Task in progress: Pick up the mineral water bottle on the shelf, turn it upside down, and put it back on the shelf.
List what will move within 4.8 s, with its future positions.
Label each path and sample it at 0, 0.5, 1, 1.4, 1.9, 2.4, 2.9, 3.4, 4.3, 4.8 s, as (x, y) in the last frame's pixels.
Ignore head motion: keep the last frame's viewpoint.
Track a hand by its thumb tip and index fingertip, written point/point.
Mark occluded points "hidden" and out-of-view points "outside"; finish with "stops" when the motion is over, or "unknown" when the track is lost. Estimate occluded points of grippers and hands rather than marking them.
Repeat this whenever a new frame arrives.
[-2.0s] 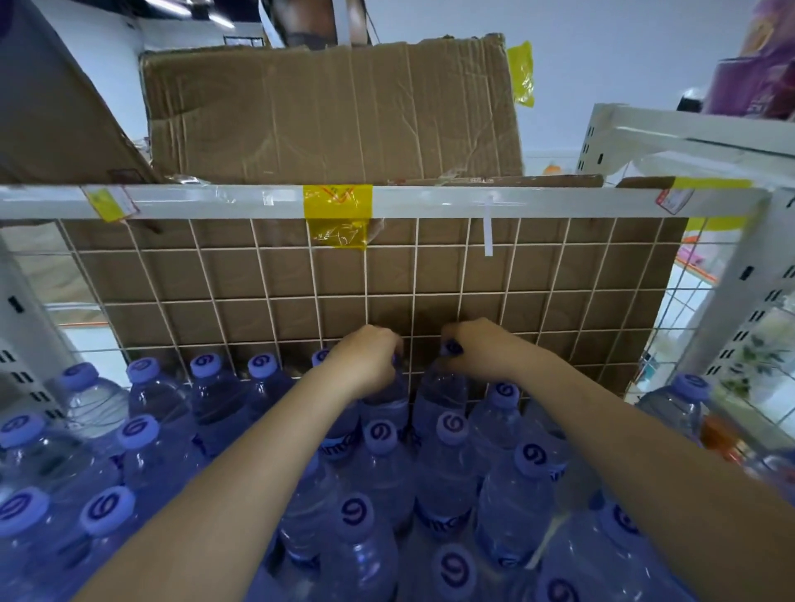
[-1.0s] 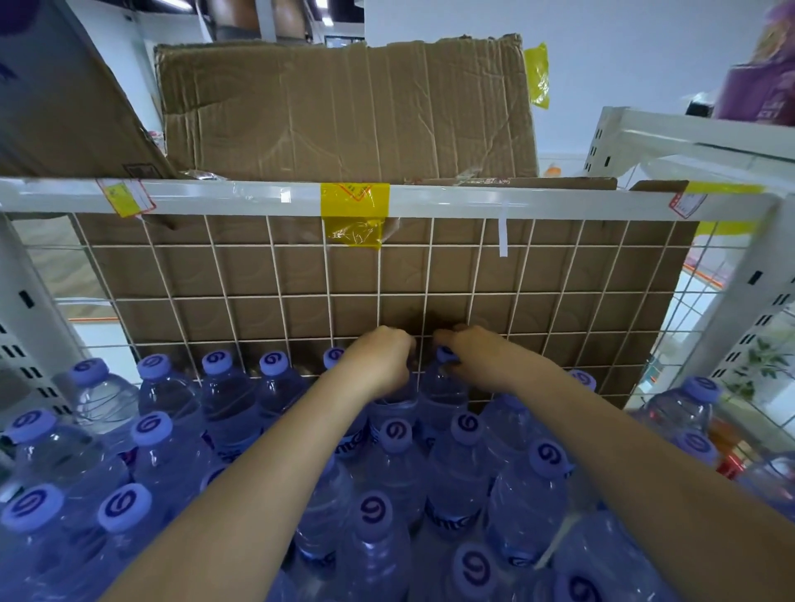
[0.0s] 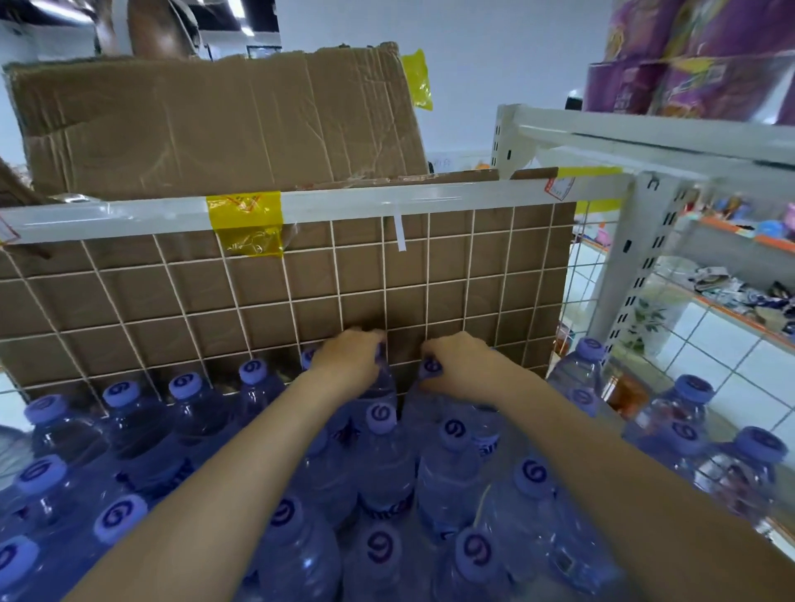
clear water bottle with blue cap: (425, 410) (419, 386) (418, 384) (421, 385) (424, 384) (425, 385) (435, 379) stops
clear water bottle with blue cap: (484, 422) (484, 422) (478, 397) (482, 401) (468, 379) stops
clear water bottle with blue cap: hidden hidden hidden (555, 445) (555, 445) (555, 445) (555, 445) (546, 412) (511, 370) (524, 367)
left hand: (380, 361)/(386, 341) (376, 365)/(382, 354) (390, 360)/(388, 351) (436, 348)/(433, 336) (430, 349)/(429, 343) (429, 350)/(426, 341) (478, 383)/(456, 386) (481, 443)/(472, 436) (482, 456)/(472, 432) (481, 448)/(477, 434)
right hand: (415, 384)/(426, 369) (407, 346)/(418, 342) (435, 334)/(448, 326) (468, 359)/(485, 355) (460, 342)/(462, 334) (456, 340)/(464, 332) (521, 375)/(551, 374) (540, 371)/(554, 368) (495, 331)/(504, 327) (568, 331)/(575, 320)

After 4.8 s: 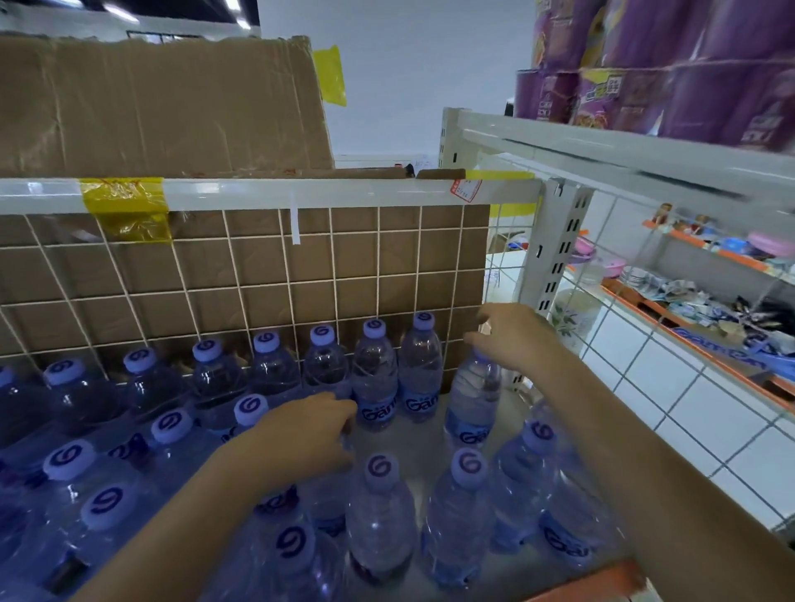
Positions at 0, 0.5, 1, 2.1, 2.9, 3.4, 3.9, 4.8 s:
clear water bottle with blue cap: (473, 395) (467, 374) (462, 363) (470, 346) stops
clear water bottle with blue cap: (522, 484) (522, 484) (522, 484) (519, 488) (510, 390) (503, 356) (500, 354) (507, 336)
clear water bottle with blue cap: (457, 519) (457, 519) (457, 519) (457, 522) (458, 509) (460, 496) (456, 495) (457, 475)
left hand: (354, 443)/(352, 430) (360, 447)/(354, 426) (360, 449)/(353, 425) (488, 489)/(467, 469) (482, 476)/(464, 454) (484, 474)/(478, 447) (483, 475)/(470, 450) (487, 428)/(462, 413)
right hand: (465, 331)/(478, 321) (466, 341)/(475, 330) (465, 326)/(465, 314) (504, 433)/(535, 431) (509, 349)/(524, 356) (512, 316)/(522, 310) (501, 320)/(514, 296) (538, 367)/(549, 361)

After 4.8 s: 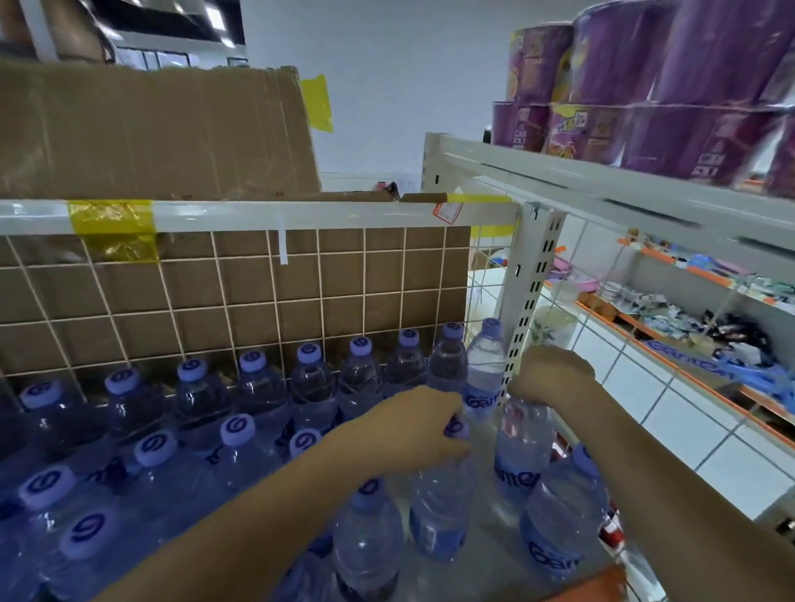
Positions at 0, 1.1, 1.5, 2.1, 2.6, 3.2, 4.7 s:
clear water bottle with blue cap: (442, 490) (468, 409) stops
clear water bottle with blue cap: (523, 441) (511, 402) (509, 402) (510, 394) stops
clear water bottle with blue cap: (563, 515) (563, 515) (563, 515) (563, 515) (559, 509) (427, 425) (418, 421)
clear water bottle with blue cap: (368, 542) (368, 542) (368, 542) (368, 542) (369, 529) (369, 437) (371, 431)
left hand: (471, 443)/(447, 429) (486, 362)/(475, 345) (481, 370)/(469, 349) (407, 416)/(370, 420) (389, 467)/(373, 456) (385, 391)/(376, 384) (389, 370)/(364, 391)
right hand: (519, 382)/(529, 376) (504, 358)/(512, 346) (510, 352)/(514, 343) (506, 369)/(528, 372) (555, 449)/(559, 443) (418, 368)/(436, 366) (406, 384)/(411, 363)

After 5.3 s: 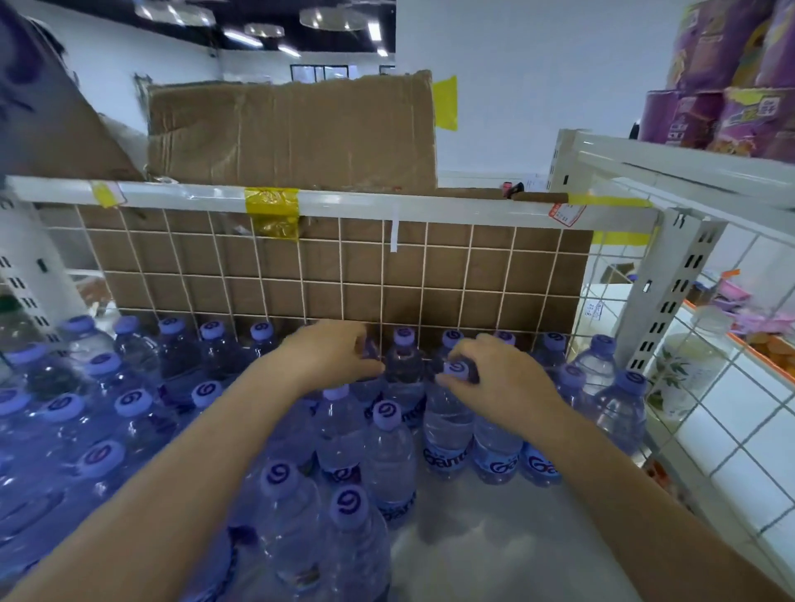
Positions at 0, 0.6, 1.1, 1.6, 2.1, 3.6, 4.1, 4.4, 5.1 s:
clear water bottle with blue cap: (390, 463) (391, 436) (391, 417) (390, 418) (373, 408) stops
clear water bottle with blue cap: (339, 437) (337, 429) (337, 412) (334, 414) (326, 412) (289, 402) stops
clear water bottle with blue cap: hidden hidden hidden (274, 429) (274, 429) (276, 403) (279, 403) (277, 404) (285, 404)
left hand: (385, 364)/(357, 358) (347, 389)/(345, 384) (349, 380)/(347, 373) (350, 384)/(348, 372) (263, 374)/(235, 381) (245, 367)/(236, 364) (237, 367)/(233, 363) (237, 369)/(231, 363) (246, 373)/(235, 365)
right hand: (433, 375)/(448, 363) (381, 389)/(393, 381) (380, 374)/(395, 355) (382, 377)/(394, 358) (338, 371)/(339, 363) (274, 372)/(292, 358) (274, 366)/(302, 357) (275, 380)/(280, 365) (283, 374)/(291, 360)

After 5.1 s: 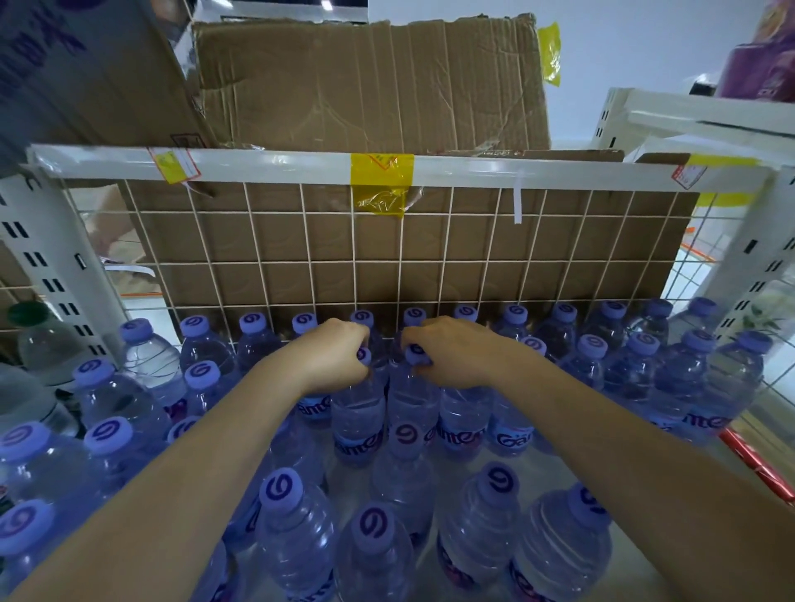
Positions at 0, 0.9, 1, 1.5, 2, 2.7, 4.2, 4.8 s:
clear water bottle with blue cap: (412, 397) (382, 405) stops
clear water bottle with blue cap: (358, 407) (324, 411) stops
clear water bottle with blue cap: hidden (269, 466) (270, 462) (287, 412) (291, 413) (297, 411) stops
clear water bottle with blue cap: hidden (222, 399) (219, 404) (249, 406) (249, 405) (249, 404) (231, 405) hidden
clear water bottle with blue cap: hidden hidden hidden hidden hidden hidden (116, 486) (122, 468)
clear water bottle with blue cap: hidden hidden hidden (92, 402) (92, 402) (92, 402) (102, 416) (118, 413)
left hand: (370, 369)/(356, 361) (253, 349)/(246, 342) (232, 373)/(229, 367) (240, 373)/(248, 366) (238, 368)/(248, 362) (235, 378)/(256, 363) (98, 379)/(86, 356) (112, 386)/(110, 371)
right hand: (411, 366)/(410, 349) (271, 417)/(281, 387) (255, 448)/(264, 407) (269, 380)/(300, 352) (282, 381)/(277, 367) (281, 375)/(281, 358) (180, 376)/(192, 364) (100, 451)/(120, 417)

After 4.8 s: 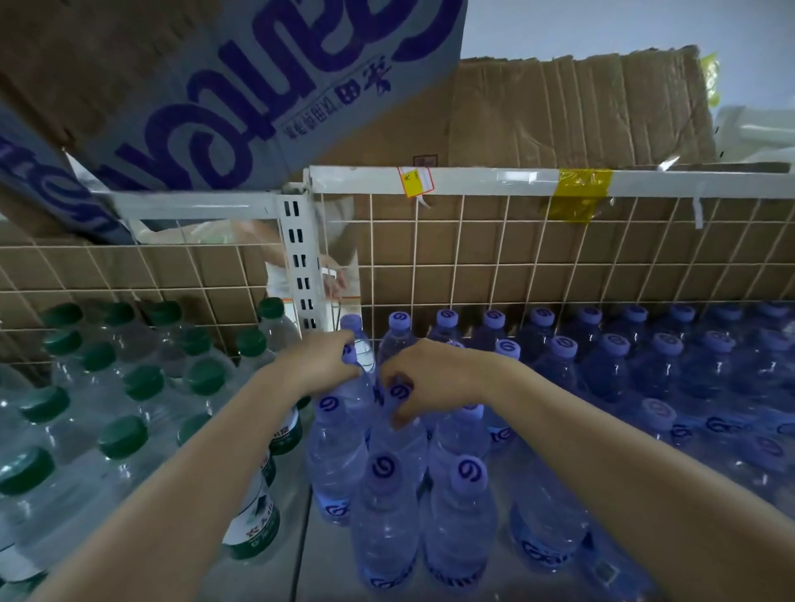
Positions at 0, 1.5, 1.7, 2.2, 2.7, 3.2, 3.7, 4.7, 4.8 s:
clear water bottle with blue cap: (399, 437) (399, 405) (398, 406) (399, 402) (398, 390) stops
clear water bottle with blue cap: (458, 444) (458, 444) (458, 444) (458, 444) (456, 422) (461, 440) (406, 439) (392, 438) (393, 434)
left hand: (358, 370)/(346, 358) (358, 363)/(364, 348) (350, 364)/(357, 353) (346, 357)/(360, 348) (351, 375)/(336, 353) (354, 409)/(336, 413) (343, 414)/(331, 401) stops
right hand: (389, 420)/(392, 393) (386, 358)/(393, 352) (385, 358)/(390, 350) (397, 366)/(395, 336) (433, 382)/(435, 375) (443, 419)/(480, 406) (388, 408)/(429, 397) (365, 403)/(411, 403) (370, 400)/(420, 406)

